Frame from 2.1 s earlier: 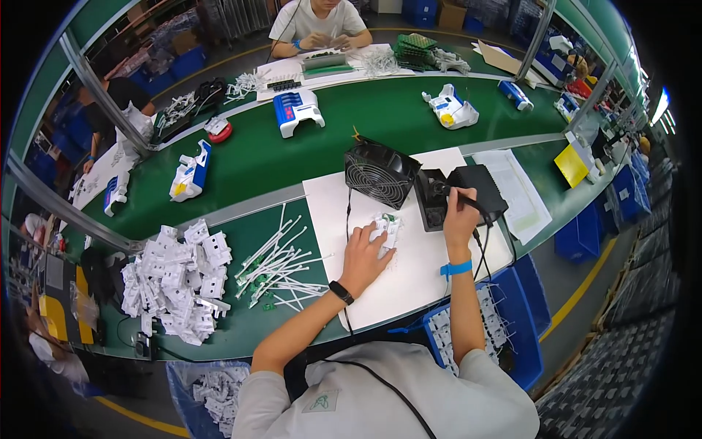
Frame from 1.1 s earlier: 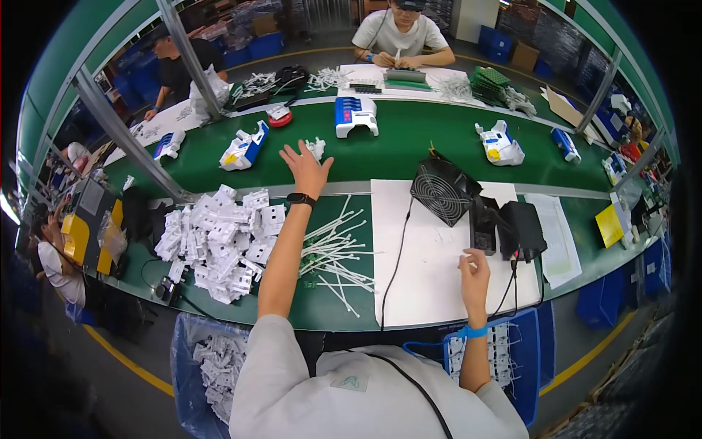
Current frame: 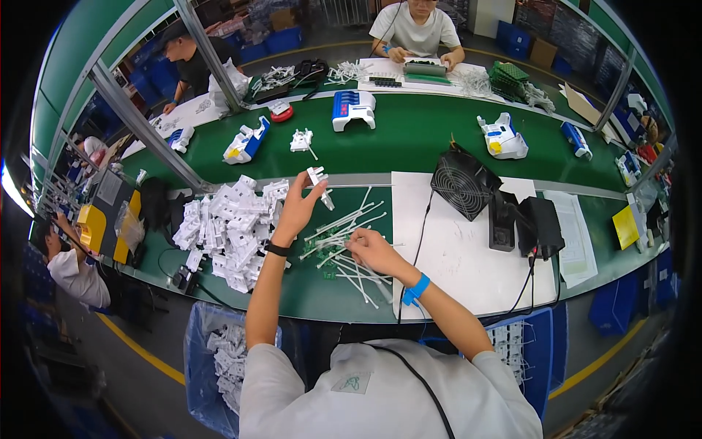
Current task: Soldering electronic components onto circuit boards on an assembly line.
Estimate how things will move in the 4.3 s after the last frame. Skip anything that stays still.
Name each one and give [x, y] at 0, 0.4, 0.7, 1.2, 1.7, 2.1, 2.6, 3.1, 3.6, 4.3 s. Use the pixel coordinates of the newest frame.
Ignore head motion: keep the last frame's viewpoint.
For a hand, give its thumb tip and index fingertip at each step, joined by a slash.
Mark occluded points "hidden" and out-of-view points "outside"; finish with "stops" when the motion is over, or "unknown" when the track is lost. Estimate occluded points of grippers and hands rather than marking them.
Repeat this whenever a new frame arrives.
white plastic housing: [319, 184] [310, 186] [319, 201] [367, 228] [383, 242] [390, 250] [388, 257] [388, 256] [390, 263] [388, 267]
small green circuit board with white cable: hidden [358, 219] [391, 200] [389, 226] [420, 210] [402, 237] [398, 241] [396, 241] [401, 246] [403, 260]
left hand: [322, 183]/[316, 169] [303, 178]/[305, 168] [309, 188]/[316, 176] [372, 220]/[381, 207] [391, 236]/[400, 228] [397, 246]/[402, 243] [396, 251]/[399, 251] [394, 249]/[395, 246] [394, 254]/[402, 255] [392, 260]/[394, 257]
right hand: [346, 246]/[351, 250] [357, 227]/[357, 225] [391, 209]/[384, 198] [397, 226]/[386, 226] [419, 216]/[413, 216] [402, 245]/[401, 243] [400, 248]/[397, 248] [399, 244]/[398, 243] [406, 247]/[401, 250] [406, 262]/[402, 264]

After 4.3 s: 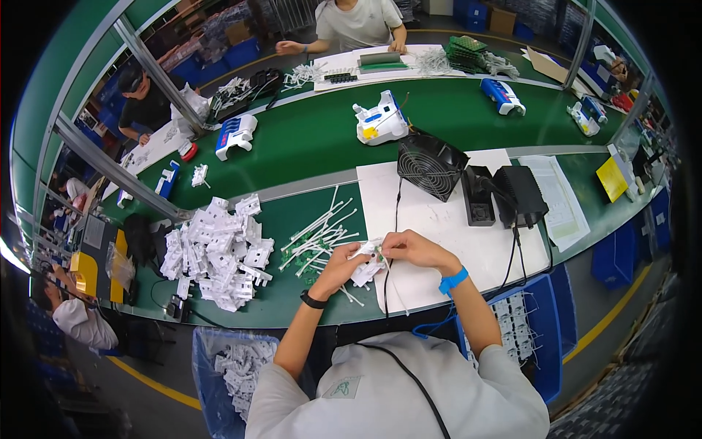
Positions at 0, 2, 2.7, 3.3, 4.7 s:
black soldering iron: [497, 192] [498, 191] [515, 206] [472, 221] [458, 217]
white plastic housing: [367, 262] [411, 219] [415, 212] stops
small green circuit board with white cable: [381, 254] [418, 211] stops
left hand: [369, 255]/[372, 251] [419, 214]/[410, 199] [418, 209]/[420, 194] [409, 225]/[411, 201] [409, 227]/[416, 210]
right hand: [384, 254]/[381, 257] [471, 196]/[486, 198] [504, 200]/[507, 200] [462, 218]/[465, 221] [450, 220]/[455, 220]

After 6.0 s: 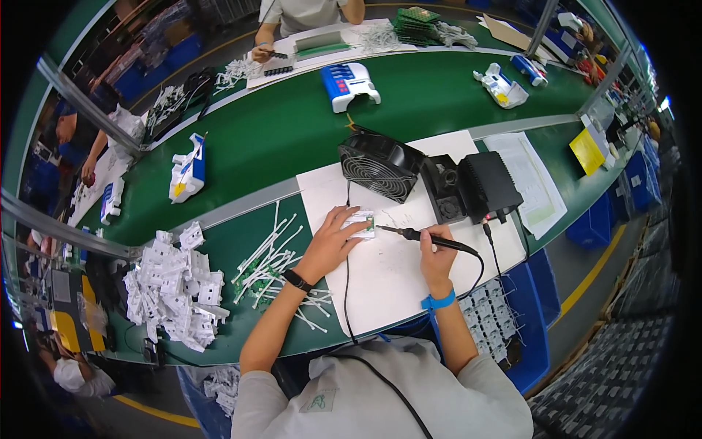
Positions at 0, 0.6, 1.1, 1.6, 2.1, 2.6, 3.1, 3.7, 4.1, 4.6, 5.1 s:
white plastic housing: [360, 225] [361, 225] [361, 224] [370, 221] [373, 227] stops
small green circuit board with white cable: [370, 223] [370, 222] [371, 222] [378, 217] stops
left hand: [359, 240]/[369, 223] [358, 239]/[367, 223] [359, 240]/[367, 223] [374, 235]/[374, 215] [375, 245]/[373, 226] [378, 243]/[374, 226] stops
right hand: [420, 231]/[423, 234] [411, 233]/[417, 236] [413, 232]/[417, 236] [430, 227]/[432, 231] [421, 230]/[425, 231] [408, 229]/[414, 228] [407, 228]/[413, 228] [407, 228]/[413, 228] [405, 228]/[410, 227] [417, 226]/[421, 229] [425, 227]/[429, 232]

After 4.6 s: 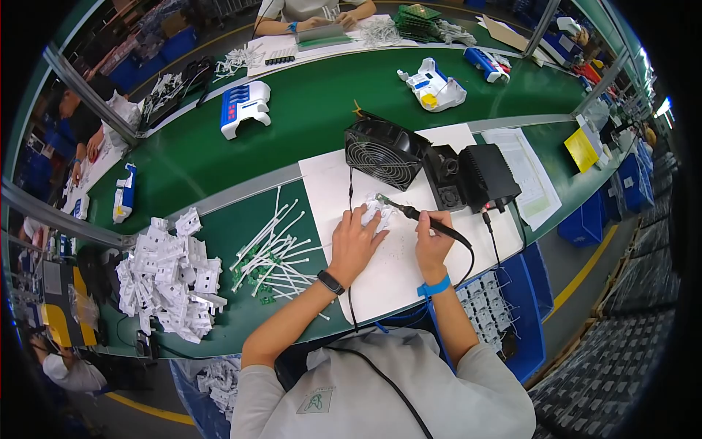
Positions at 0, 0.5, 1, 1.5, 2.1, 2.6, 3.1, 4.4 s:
black soldering iron: [427, 221] [433, 222] [429, 223] [447, 225] [471, 175] [460, 170] stops
white plastic housing: [376, 212] [377, 211] [376, 212] [377, 211] [377, 214] [376, 222] [278, 197] [128, 219]
small green circuit board with white cable: [382, 199] [384, 198] [383, 199] [383, 199] [382, 203] [382, 212] [275, 185] [125, 233]
left hand: [383, 232]/[377, 213] [383, 232]/[376, 212] [383, 232]/[377, 212] [383, 231]/[377, 213] [383, 232]/[377, 213] [382, 232]/[377, 213] [309, 187]/[288, 159] [198, 230]/[193, 213]
right hand: [419, 213]/[422, 216] [427, 213]/[431, 219] [422, 214]/[426, 221] [444, 216]/[446, 222] [461, 165]/[463, 169] [449, 159]/[452, 161] [417, 213]/[422, 210] [303, 237]/[292, 227]

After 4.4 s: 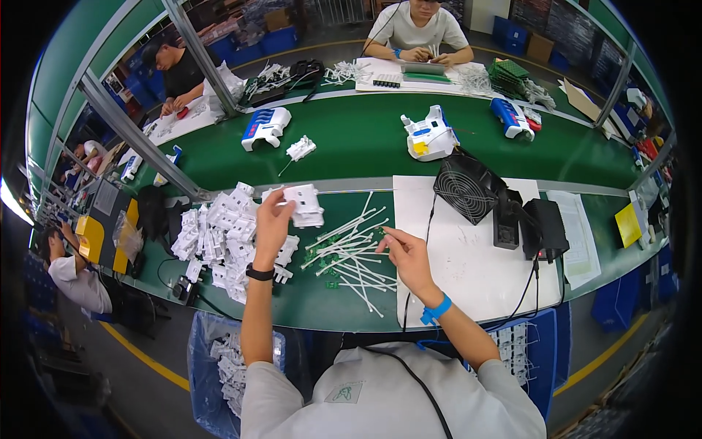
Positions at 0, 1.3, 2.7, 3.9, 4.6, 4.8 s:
white plastic housing: [304, 205] [383, 274] [406, 242] [439, 226] stops
small green circuit board with white cable: [383, 230] [397, 258] [423, 243] [445, 221] stops
left hand: [292, 204]/[291, 188] [381, 236]/[401, 265] [414, 240]/[403, 237] [445, 223]/[435, 209] stops
right hand: [388, 237]/[379, 226] [403, 266]/[401, 257] [430, 247]/[432, 244] [517, 217]/[519, 218] stops

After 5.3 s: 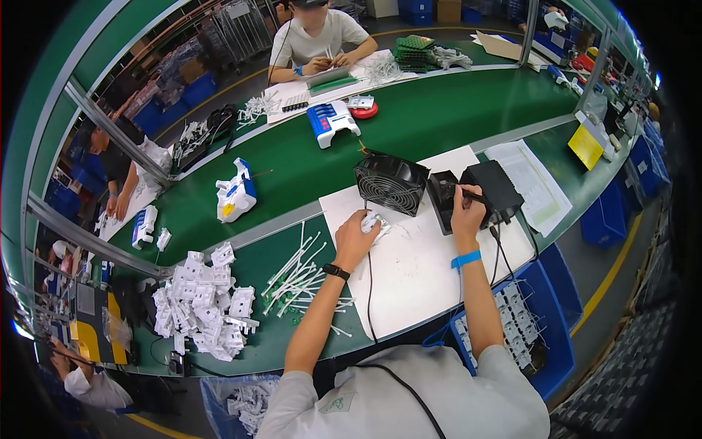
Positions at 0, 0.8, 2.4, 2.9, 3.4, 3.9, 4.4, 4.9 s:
black soldering iron: [467, 193] [425, 228] [416, 226] [416, 226] [418, 225] [418, 223] [420, 220] [422, 217]
left hand: [378, 222]/[367, 211] [372, 246]/[367, 223] unknown
right hand: [458, 186]/[460, 191] [414, 223]/[421, 224] [410, 223]/[417, 225] [411, 223]/[417, 225] [412, 222]/[418, 225] [413, 220]/[418, 223] [417, 216]/[421, 221] [420, 213]/[424, 220]

